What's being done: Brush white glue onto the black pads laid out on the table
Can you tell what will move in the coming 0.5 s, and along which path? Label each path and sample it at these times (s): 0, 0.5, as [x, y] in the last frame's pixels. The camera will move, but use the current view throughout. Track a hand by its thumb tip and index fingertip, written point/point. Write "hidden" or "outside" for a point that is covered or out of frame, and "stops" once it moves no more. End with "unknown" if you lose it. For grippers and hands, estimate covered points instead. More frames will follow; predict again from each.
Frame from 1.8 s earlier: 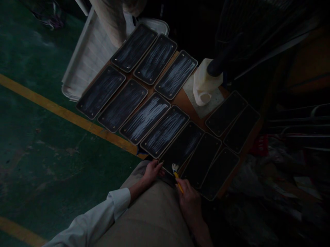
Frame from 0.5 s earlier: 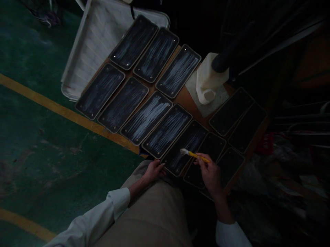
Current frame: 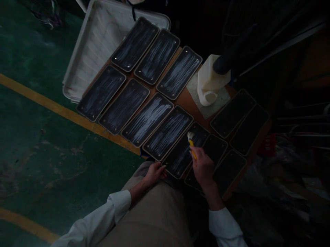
small yellow-handled glue brush: [193, 147] [182, 163]
right hand: [192, 153]/[189, 147] [187, 165]/[183, 163]

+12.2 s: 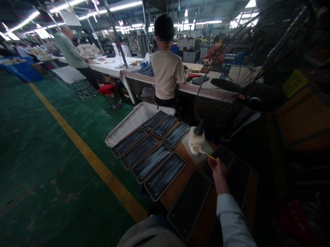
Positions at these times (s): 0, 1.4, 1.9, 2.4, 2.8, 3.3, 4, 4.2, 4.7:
small yellow-handled glue brush: [208, 156] [204, 154] [205, 166] [215, 224] [213, 226] [210, 211] [208, 194] [206, 196] [205, 196]
right hand: [216, 155]/[214, 159] [203, 156]/[202, 153] [205, 170]/[203, 165] [219, 233]/[218, 223] [215, 237]/[214, 225] [211, 217]/[209, 208] [208, 196]/[205, 190] [206, 199]/[204, 193] [206, 200]/[204, 193]

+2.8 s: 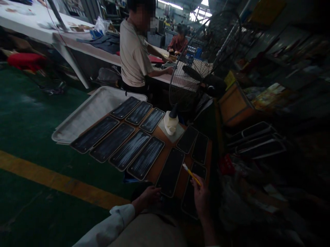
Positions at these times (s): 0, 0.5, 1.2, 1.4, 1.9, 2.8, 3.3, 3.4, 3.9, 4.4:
small yellow-handled glue brush: [192, 175] [189, 167] [186, 158] [185, 160] [184, 160] [177, 189] [179, 159] [179, 160] [170, 192] [175, 160]
right hand: [194, 180]/[193, 175] [190, 170]/[188, 166] [186, 159]/[184, 156] [186, 161]/[183, 159] [185, 162]/[183, 159] [179, 193]/[175, 189] [180, 162]/[178, 159] [180, 163]/[178, 160] [173, 196]/[169, 193] [176, 163]/[174, 161]

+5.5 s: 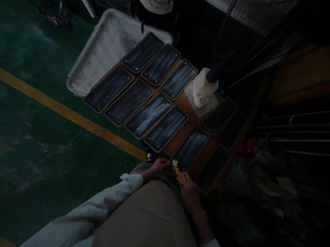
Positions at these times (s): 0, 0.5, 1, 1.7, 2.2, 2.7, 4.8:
small yellow-handled glue brush: [178, 174] [179, 172] [236, 179] [240, 181] [236, 196] [226, 184] [250, 167]
left hand: [172, 163]/[169, 166] [172, 162]/[168, 164] [176, 169]/[172, 170] [207, 189]/[202, 188] [205, 188]/[199, 189] [205, 188]/[200, 189] [200, 189]/[204, 191]
right hand: [182, 179]/[176, 173] [183, 176]/[179, 171] [238, 185]/[234, 179] [242, 187]/[236, 180] [239, 202]/[233, 195] [229, 191]/[224, 184] [254, 172]/[248, 167]

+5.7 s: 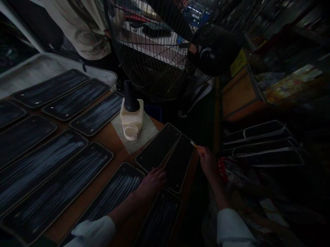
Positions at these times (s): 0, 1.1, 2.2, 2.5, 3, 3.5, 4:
small yellow-handled glue brush: [198, 148] [193, 147] [183, 154] [174, 190] [176, 183] [180, 132] [156, 172]
left hand: [165, 185]/[168, 182] [164, 184]/[167, 181] [162, 182]/[164, 180] [162, 183]/[162, 182] [162, 183]/[161, 183] [144, 165]/[149, 160] [145, 165]/[148, 161]
right hand: [199, 150]/[197, 147] [194, 150]/[192, 147] [183, 159]/[180, 154] [176, 189]/[172, 185] [180, 184]/[176, 180] [180, 135]/[178, 132] [159, 173]/[155, 169]

